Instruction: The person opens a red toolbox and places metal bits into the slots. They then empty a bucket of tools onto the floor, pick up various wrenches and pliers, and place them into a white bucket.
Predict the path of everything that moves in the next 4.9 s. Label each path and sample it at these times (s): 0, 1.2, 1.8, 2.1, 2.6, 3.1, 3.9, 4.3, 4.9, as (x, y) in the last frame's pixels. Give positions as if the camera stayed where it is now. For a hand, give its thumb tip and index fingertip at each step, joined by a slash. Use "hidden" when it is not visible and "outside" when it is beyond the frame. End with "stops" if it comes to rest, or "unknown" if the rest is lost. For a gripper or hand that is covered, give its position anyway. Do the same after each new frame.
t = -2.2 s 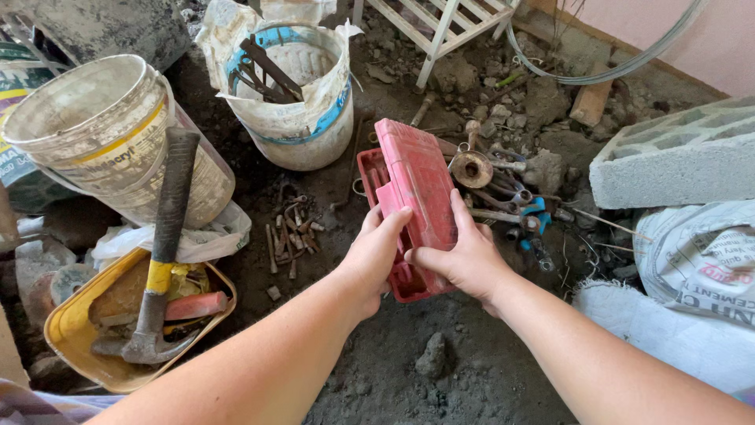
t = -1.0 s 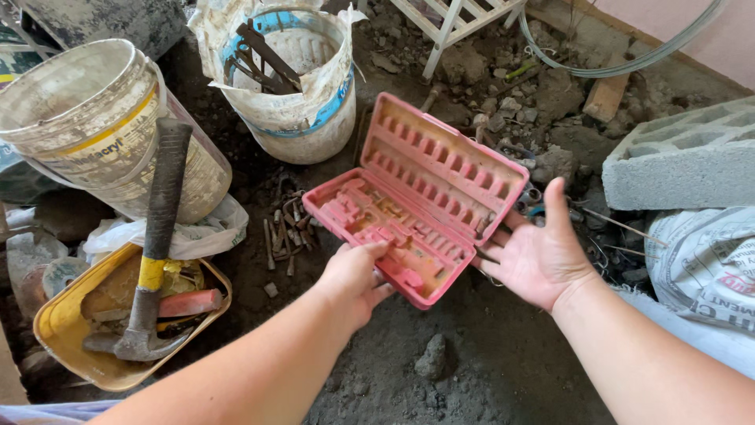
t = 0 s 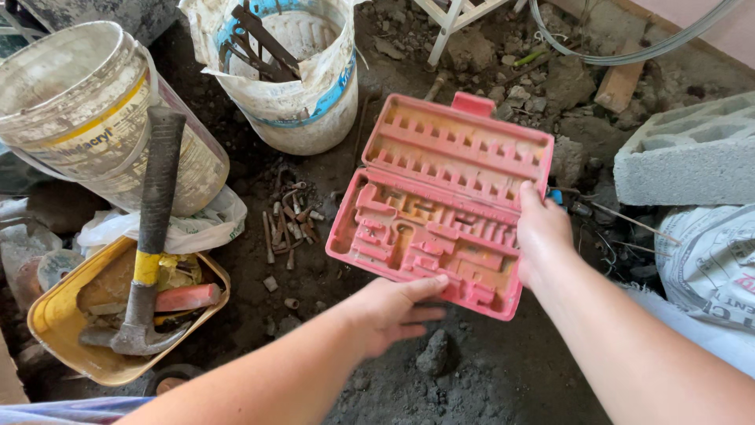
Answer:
red plastic toolbox: (441, 205) (438, 208) (435, 230) (428, 244) (432, 243) (431, 239) (427, 223) (425, 223) (430, 230)
rusty brown socket bit: hidden hidden (397, 151) (473, 205) (484, 198) (495, 190) stops
left hand: (443, 280)/(444, 282) (308, 231)/(309, 219) (389, 150)/(396, 142) (467, 193)/(464, 187) (464, 188)/(461, 189) (296, 171)/(297, 166) (297, 243)/(299, 225) (330, 130)/(325, 132) (467, 176)/(479, 177)
right hand: (530, 185)/(512, 193) (523, 181)/(507, 184) (510, 188)/(492, 195) (500, 187)/(474, 194) (483, 188)/(459, 196) (493, 197)/(476, 202) (500, 191)/(483, 194) (502, 185)/(484, 187) (496, 175)/(478, 181)

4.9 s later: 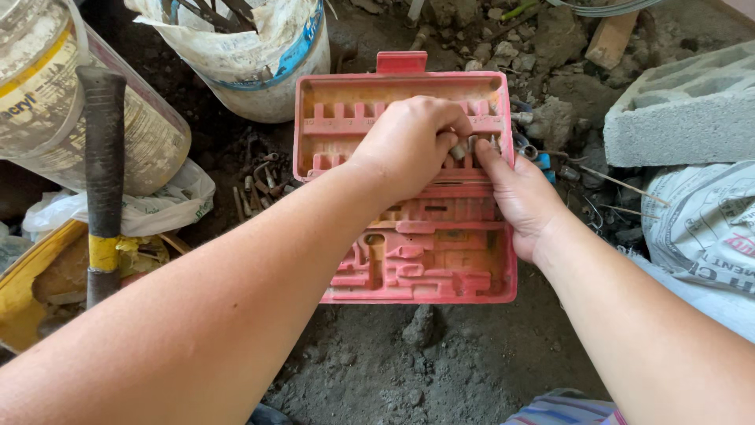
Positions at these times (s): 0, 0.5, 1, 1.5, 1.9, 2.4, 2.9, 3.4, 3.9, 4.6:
red plastic toolbox: (410, 201) (414, 201) (414, 206) (418, 191) (418, 178) (415, 178) (424, 177) (422, 187) (418, 193) (419, 205)
gray socket bit: hidden hidden hidden hidden hidden (269, 206) (369, 132) (361, 146) hidden hidden
left hand: (449, 141)/(462, 142) (432, 159)/(434, 153) (462, 155)/(444, 151) (278, 130)/(275, 130) (269, 247)/(252, 243) (270, 220)/(261, 216) (326, 111)/(329, 104) (360, 148)/(354, 134) (436, 151)/(434, 140) (441, 171)/(440, 157)
right hand: (481, 139)/(462, 146) (479, 145)/(464, 148) (481, 149)/(458, 157) (473, 162)/(470, 162) (485, 157)/(474, 161) (479, 153)/(472, 153) (485, 151)/(480, 154) (478, 153)/(475, 150) (472, 153)/(465, 157) (458, 164)/(455, 159)

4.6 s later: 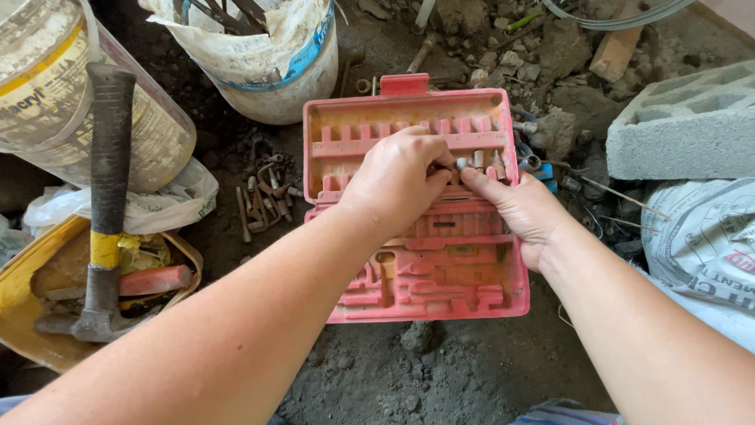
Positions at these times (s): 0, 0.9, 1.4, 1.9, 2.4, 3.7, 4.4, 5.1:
red plastic toolbox: (425, 210) (426, 182) (423, 181) (418, 170) (410, 183) (407, 202) (413, 179) (420, 173)
large dirty socket bit: hidden (250, 262) (293, 211) (392, 92) (424, 146) hidden (425, 132) (445, 146)
left hand: (448, 176)/(448, 163) (272, 285)/(245, 272) (275, 148)/(264, 152) (379, 86)/(384, 79) (426, 128)/(425, 126) (428, 133)/(411, 139) (425, 133)/(420, 127) (400, 79)/(397, 70)
right hand: (465, 171)/(461, 165) (492, 163)/(478, 166) (487, 158)/(478, 159) (491, 149)/(478, 151) (479, 150)/(469, 151) (469, 160)/(457, 162) (478, 148)/(470, 148) (489, 149)/(475, 148)

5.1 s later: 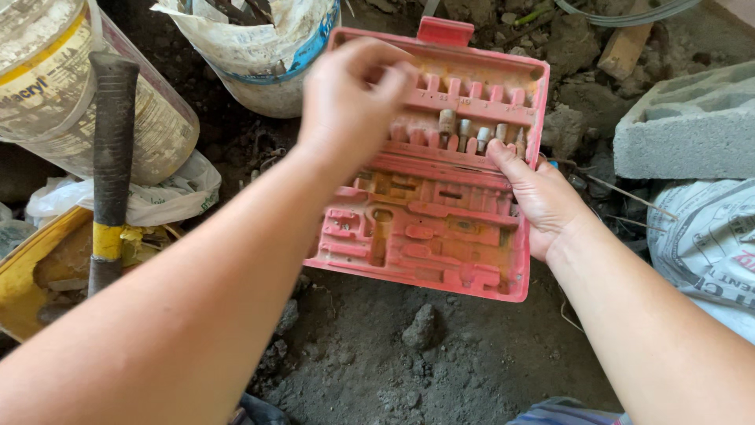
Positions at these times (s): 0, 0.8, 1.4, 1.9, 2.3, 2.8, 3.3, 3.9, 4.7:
red plastic toolbox: (425, 168) (430, 178) (425, 175) (430, 174) (417, 187) (423, 183) (430, 180) (420, 168) (429, 181)
dull metal socket bit: hidden (245, 214) (346, 100) (399, 91) (417, 151) (425, 141) (439, 146) stops
left hand: (407, 70)/(403, 61) (256, 222)/(238, 211) (341, 109)/(333, 97) (389, 88)/(389, 84) (415, 140)/(413, 135) (426, 150)/(414, 131) (297, 72)/(290, 79) (281, 176)/(283, 175) (423, 140)/(417, 130)
right hand: (495, 143)/(481, 142) (499, 163)/(483, 165) (495, 163)/(481, 167) (504, 160)/(491, 162) (488, 158)/(475, 162) (492, 154)/(478, 156) (500, 163)/(487, 165) (497, 156)/(482, 157) (499, 159)/(488, 163)

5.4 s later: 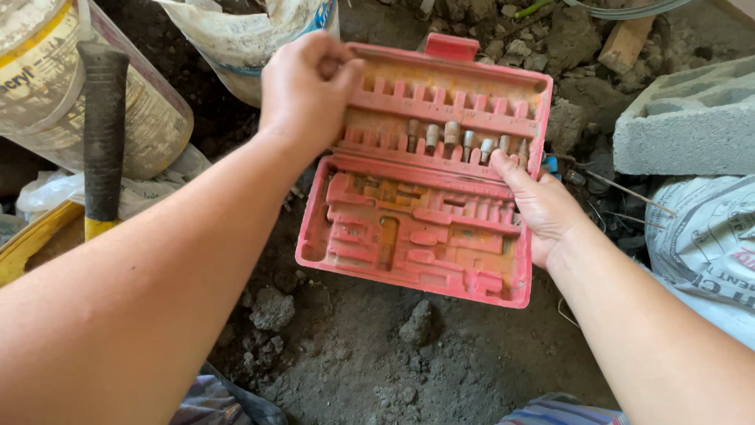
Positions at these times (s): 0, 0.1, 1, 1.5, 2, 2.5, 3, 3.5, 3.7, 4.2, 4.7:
left hand: (353, 69)/(342, 67) (314, 86)/(303, 88) (298, 188)/(285, 183) (377, 115)/(368, 113) (389, 140)/(365, 123) (380, 159)/(359, 136) (380, 161)/(360, 137) (324, 163)/(311, 150) (253, 184)/(251, 179) (265, 176)/(253, 172) (389, 145)/(380, 142)
right hand: (498, 155)/(485, 156) (499, 157)/(486, 158) (501, 150)/(486, 157) (495, 160)/(484, 163) (494, 167)/(483, 171) (482, 165)/(505, 164) (420, 193)/(408, 142) (422, 193)/(415, 145) (437, 199)/(435, 142) (448, 193)/(429, 148) (450, 189)/(427, 149)

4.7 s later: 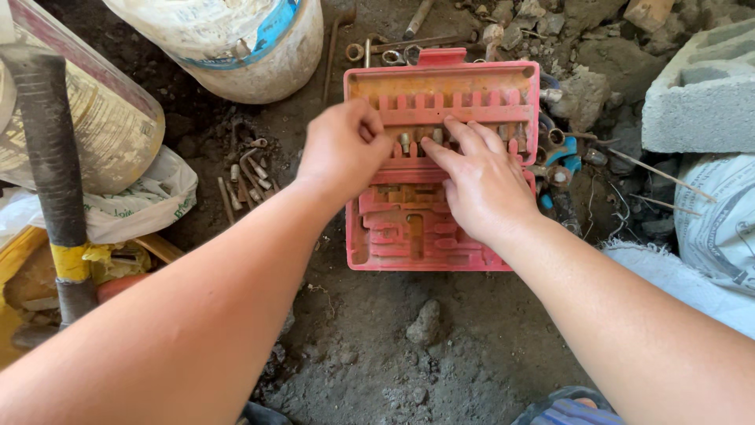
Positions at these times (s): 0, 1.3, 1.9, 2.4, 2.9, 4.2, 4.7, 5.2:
small silver socket bit: hidden (253, 195) (313, 167) (371, 141) (372, 133) stops
tarnished socket bit: hidden hidden hidden hidden hidden (310, 115) (374, 88) hidden
left hand: (382, 138)/(371, 135) (266, 207)/(249, 188) (265, 198)/(259, 191) (369, 133)/(361, 124) (321, 139)/(315, 137) (314, 125)/(302, 129) (380, 100)/(358, 102) (377, 89)/(354, 86)

